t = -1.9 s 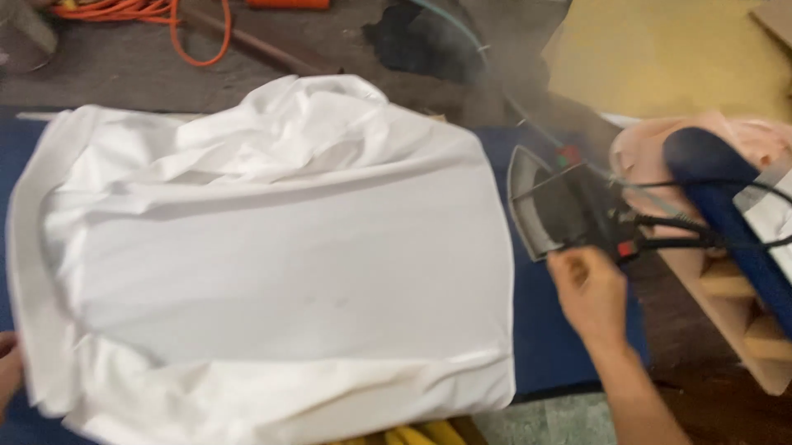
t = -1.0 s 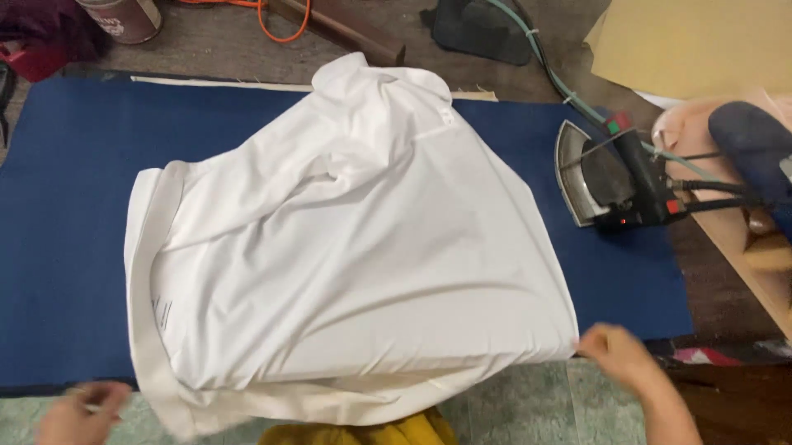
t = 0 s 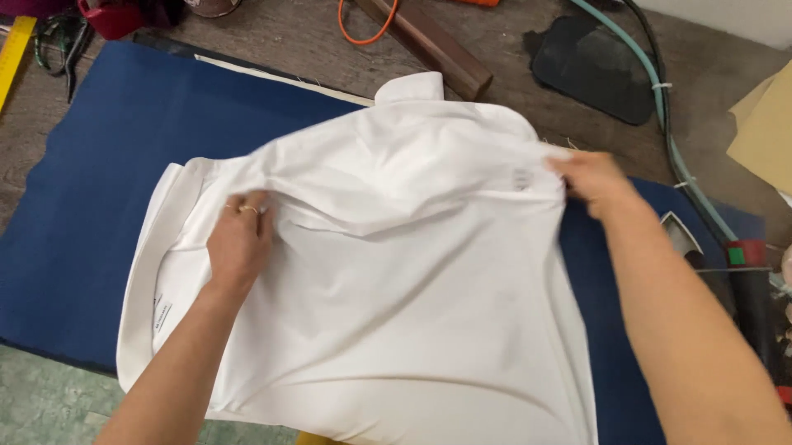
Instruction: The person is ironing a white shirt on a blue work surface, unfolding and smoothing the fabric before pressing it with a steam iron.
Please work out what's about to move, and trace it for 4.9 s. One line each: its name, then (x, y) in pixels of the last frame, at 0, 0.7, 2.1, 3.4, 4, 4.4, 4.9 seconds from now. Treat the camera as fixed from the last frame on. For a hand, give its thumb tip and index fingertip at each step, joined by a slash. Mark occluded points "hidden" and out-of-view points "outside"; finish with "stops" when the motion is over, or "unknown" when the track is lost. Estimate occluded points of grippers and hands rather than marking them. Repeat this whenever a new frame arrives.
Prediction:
white shirt: (365, 272) (353, 257) (382, 263) (376, 281) (367, 276) stops
left hand: (269, 215)/(267, 197) (267, 166)/(244, 132) (177, 237)/(166, 214) (119, 322)/(93, 324) (239, 235)/(244, 212) (239, 214)/(232, 184) (339, 173)/(312, 122)
right hand: (539, 163)/(546, 169) (600, 192)/(596, 191) (616, 386)/(627, 394) outside (582, 228)/(606, 219) (581, 224)/(596, 223) (572, 229)/(584, 236)

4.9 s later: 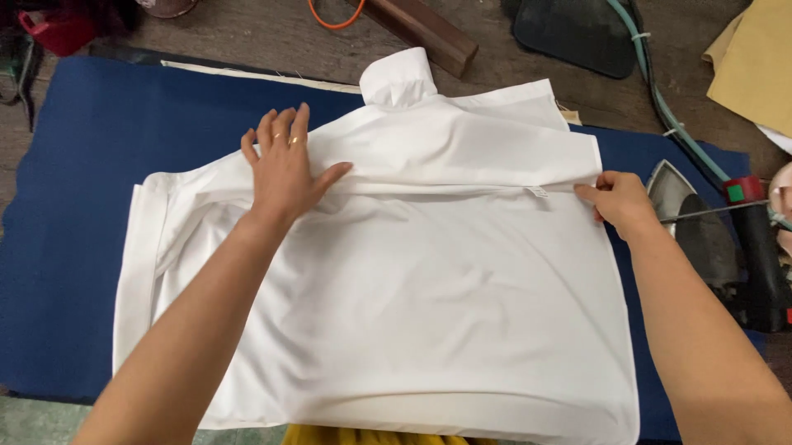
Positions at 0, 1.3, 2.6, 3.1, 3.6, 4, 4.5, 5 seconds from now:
white shirt: (384, 266) (398, 246) (376, 235) (377, 241) (388, 246) (385, 246) (394, 255) (392, 250)
left hand: (343, 166)/(308, 116) (219, 24)/(207, 23) (282, 220)/(292, 192) (173, 339)/(119, 339) (173, 357)/(142, 373) (154, 356)/(126, 363) (149, 345)/(108, 324) (268, 236)/(270, 214)
right hand: (578, 189)/(591, 194) (579, 184)/(593, 197) (563, 222)/(566, 198) (630, 385)/(636, 393) (640, 388)/(643, 401) (634, 387)/(649, 405) (642, 360)/(652, 370) (580, 185)/(601, 176)

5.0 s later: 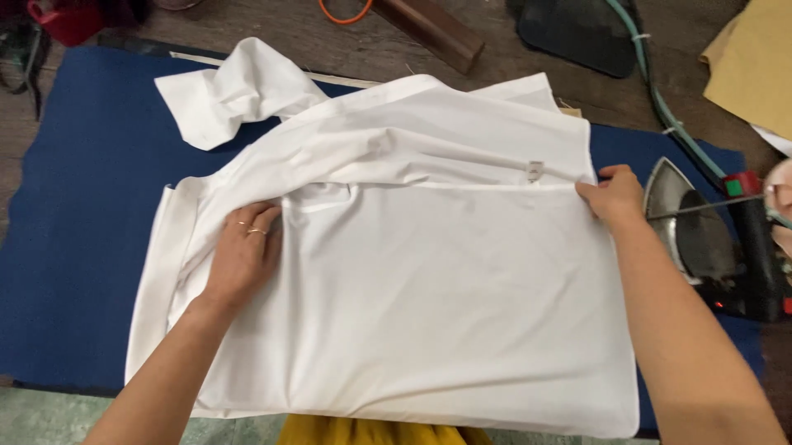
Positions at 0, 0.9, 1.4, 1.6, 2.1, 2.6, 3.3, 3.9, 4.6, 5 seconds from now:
white shirt: (396, 247) (375, 250) (378, 251) (380, 250) (383, 250) (383, 251) (361, 255) (362, 261) (385, 266) (383, 269)
steam iron: (710, 237) (710, 237) (710, 237) (710, 237) (710, 237) (710, 237) (713, 240) (645, 340) (516, 347) (338, 341)
left hand: (275, 231)/(278, 208) (269, 287)/(240, 241) (239, 318)/(217, 269) (220, 335)/(194, 309) (344, 384)/(342, 322) (335, 389)/(331, 320) (175, 314)/(125, 324) (172, 326)/(138, 332) (160, 321)/(133, 323) (155, 313)/(133, 333)
right hand: (581, 184)/(602, 176) (571, 275)/(583, 245) (599, 346)/(621, 310) (630, 378)/(656, 372) (638, 391)/(644, 403) (646, 370)/(658, 361) (725, 200)/(721, 224) (636, 339)/(656, 347) (474, 362)/(513, 358) (256, 362)/(329, 360)

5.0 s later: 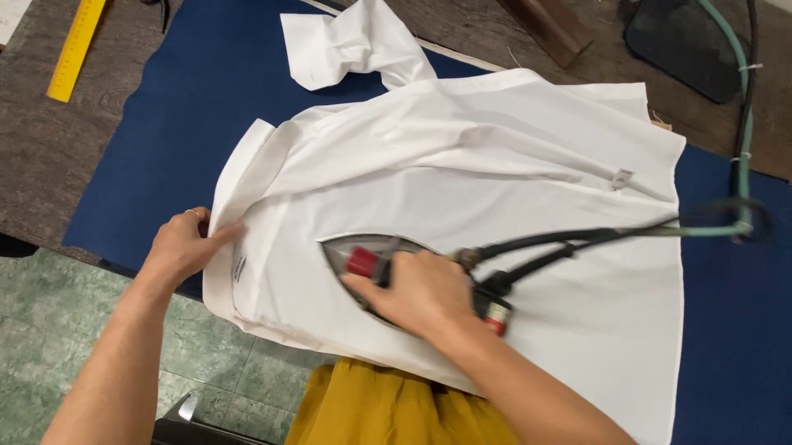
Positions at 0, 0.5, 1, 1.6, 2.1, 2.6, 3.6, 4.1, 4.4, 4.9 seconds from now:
white shirt: (445, 235) (436, 219) (407, 226) (447, 233) (459, 227) (442, 222) (466, 225) (484, 227) (474, 236) (478, 227)
steam iron: (408, 282) (395, 263) (669, 303) (621, 297) (428, 236) (438, 216) (782, 290) (768, 322) (635, 287) (529, 225)
left hand: (238, 224)/(213, 239) (261, 211)/(215, 202) (241, 209)/(224, 187) (259, 201)/(235, 189) (270, 190)/(245, 179) (250, 167)/(224, 164) (399, 185)/(386, 160) (401, 133)/(394, 135) (404, 170)/(390, 98) (399, 127)/(400, 101)
right hand: (342, 277)/(400, 295) (333, 273)/(380, 278) (642, 290)/(669, 310) (594, 292)/(628, 309) (363, 223)/(418, 244) (383, 205)/(420, 219) (767, 248)/outside (762, 289)/(782, 343) (612, 270)/(632, 290) (481, 220)/(519, 224)

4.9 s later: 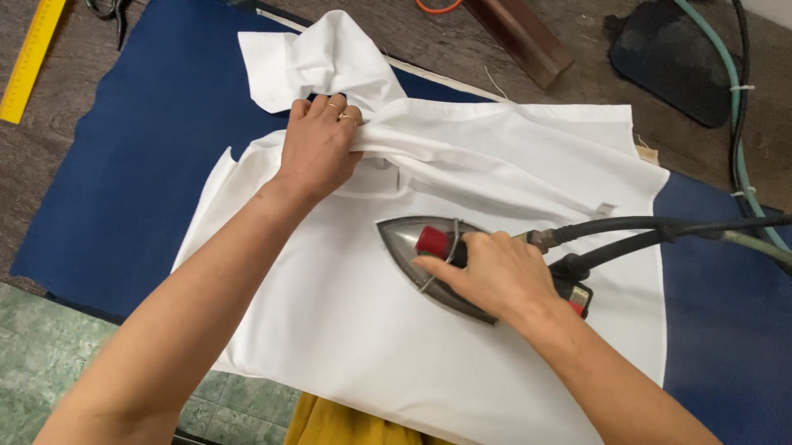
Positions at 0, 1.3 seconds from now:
white shirt: (427, 266) (404, 255)
steam iron: (476, 268) (336, 228)
left hand: (354, 152)/(352, 127) (310, 120)/(298, 95)
right hand: (423, 263)/(469, 264) (260, 226)/(308, 233)

